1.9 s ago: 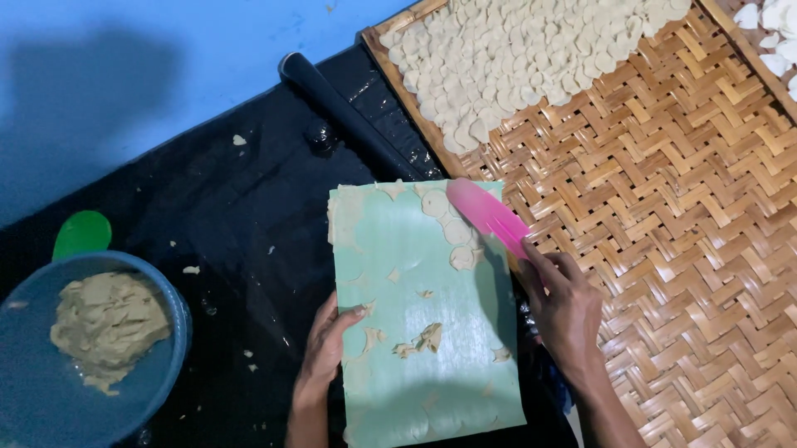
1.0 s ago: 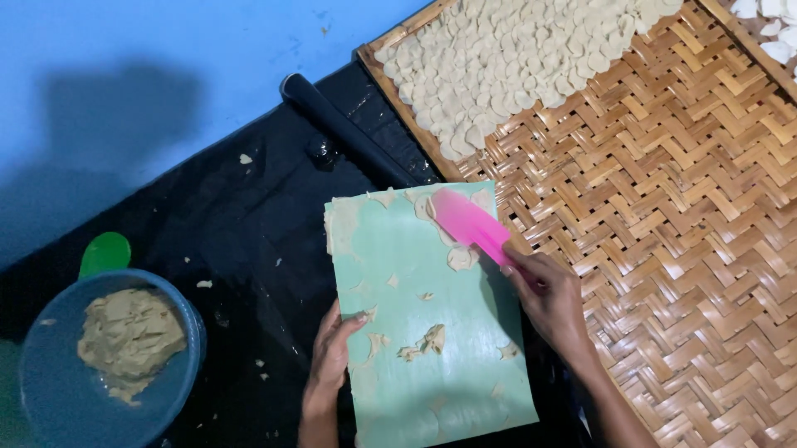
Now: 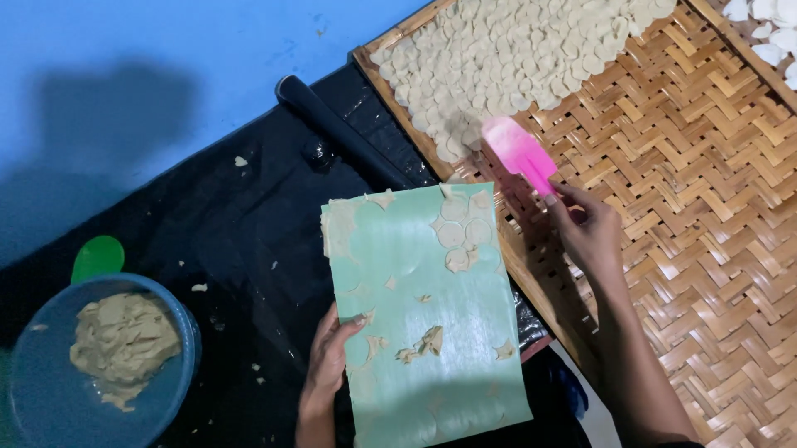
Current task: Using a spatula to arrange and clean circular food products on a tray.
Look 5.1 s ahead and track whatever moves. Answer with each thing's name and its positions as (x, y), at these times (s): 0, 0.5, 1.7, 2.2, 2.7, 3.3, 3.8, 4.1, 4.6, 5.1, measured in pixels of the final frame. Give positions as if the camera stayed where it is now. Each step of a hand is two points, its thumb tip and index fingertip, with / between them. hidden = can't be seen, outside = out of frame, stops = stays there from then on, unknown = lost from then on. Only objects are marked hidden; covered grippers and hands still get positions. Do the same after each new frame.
pink spatula: (524, 157) (415, 149) (380, 157) (360, 169) (323, 296) (321, 314) (401, 223) (359, 230) (354, 231) (326, 290)
round dough slice: (448, 190) (445, 192) (421, 202) (407, 203) (389, 246) (389, 246) (389, 246) (389, 246) (380, 254) hidden
left hand: (358, 320)/(363, 293) (359, 321)/(364, 291) (360, 323)/(365, 294) (360, 324)/(365, 295) (357, 321)/(358, 298) (357, 326)/(357, 311) (353, 313)/(355, 286) (353, 306)/(355, 286) (356, 303)/(354, 289) (342, 296)/(346, 287)
right hand: (550, 199)/(552, 183) (446, 201)/(455, 183) (429, 200)/(427, 186) (419, 201)/(411, 192) (389, 303)/(374, 268) (384, 315)/(372, 286) (437, 260)/(438, 248) (407, 256)/(391, 227) (398, 258)/(396, 237) (385, 290)/(362, 275)

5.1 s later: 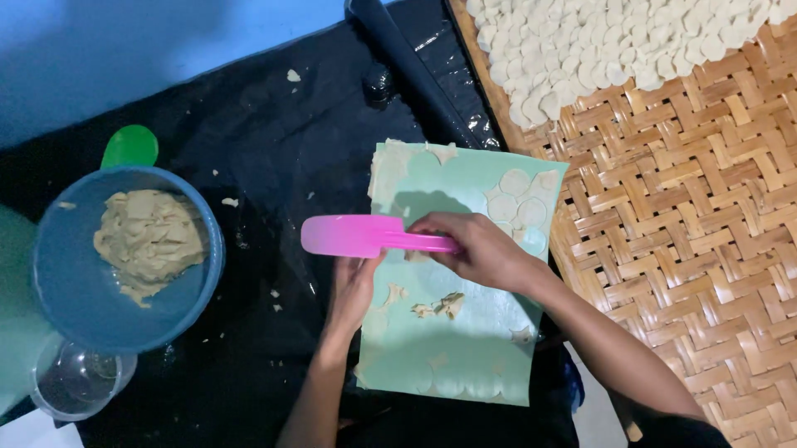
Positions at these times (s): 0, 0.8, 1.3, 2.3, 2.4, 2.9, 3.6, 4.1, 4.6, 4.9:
pink spatula: (371, 236) (380, 232) (470, 160) (568, 55) (583, 47) (457, 246) (463, 248) (450, 250) stops
left hand: (380, 246)/(386, 238) (396, 255)/(382, 233) (408, 250)/(385, 241) (413, 245)/(391, 235) (411, 245)/(388, 234) (402, 247)/(378, 236) (402, 244)/(381, 232) (407, 248)/(376, 231) (408, 247)/(375, 230) (392, 237)/(375, 231)
right hand: (431, 252)/(412, 231) (438, 259)/(429, 240) (509, 217)/(503, 204) (590, 107)/(601, 72) (586, 109)/(603, 79) (504, 285)/(494, 254) (511, 289)/(501, 261) (507, 282)/(491, 255) stops

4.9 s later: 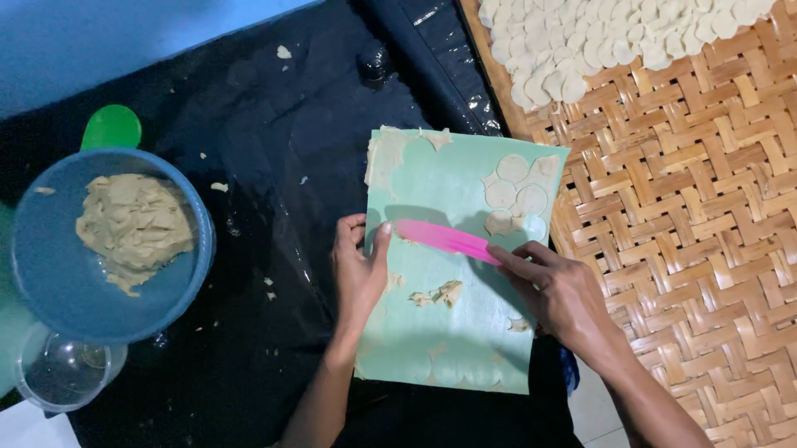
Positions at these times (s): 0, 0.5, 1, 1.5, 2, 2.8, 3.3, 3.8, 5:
pink spatula: (448, 240) (463, 225) (584, 193) (554, 191) (542, 191) (638, 150) (643, 131) (570, 176) (538, 196)
green plastic sheet: (455, 261) (456, 261) (451, 248) (449, 235) (450, 238) (452, 246) (455, 245) (448, 236) (454, 233)
round dough slice: (499, 194) (499, 194) (499, 194) (499, 194) (509, 161) (645, 95) (625, 90) (608, 92) (608, 92)
left hand: (387, 226)/(371, 220) (377, 227)/(375, 218) (371, 242)/(381, 222) (372, 243)/(379, 210) (373, 244)/(381, 211) (377, 242)/(391, 219) (378, 242)/(394, 223) (373, 242)/(387, 215) (377, 238)/(391, 214)
right hand: (507, 274)/(488, 249) (515, 276)/(502, 242) (599, 253)/(613, 225) (570, 253)/(581, 222) (563, 247)/(569, 220) (635, 203)/(647, 185) (643, 180)/(661, 159) (590, 232)/(603, 205) (558, 262)/(562, 230)

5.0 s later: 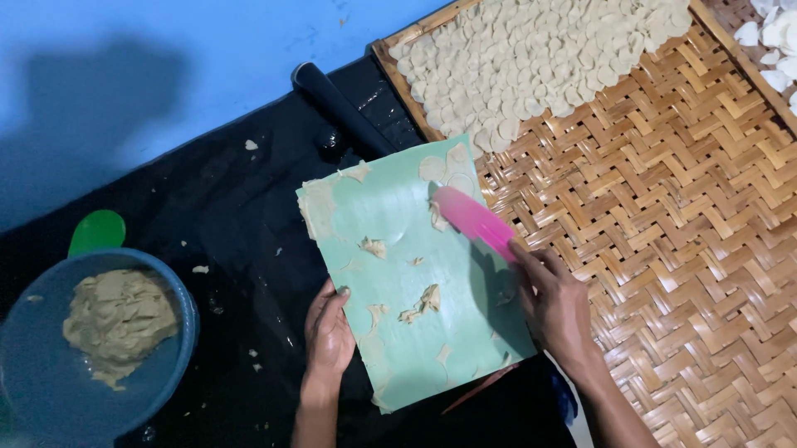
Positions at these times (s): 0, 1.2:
pink spatula: (478, 223) (496, 208)
right hand: (510, 278)/(505, 248) (516, 259)/(519, 230)

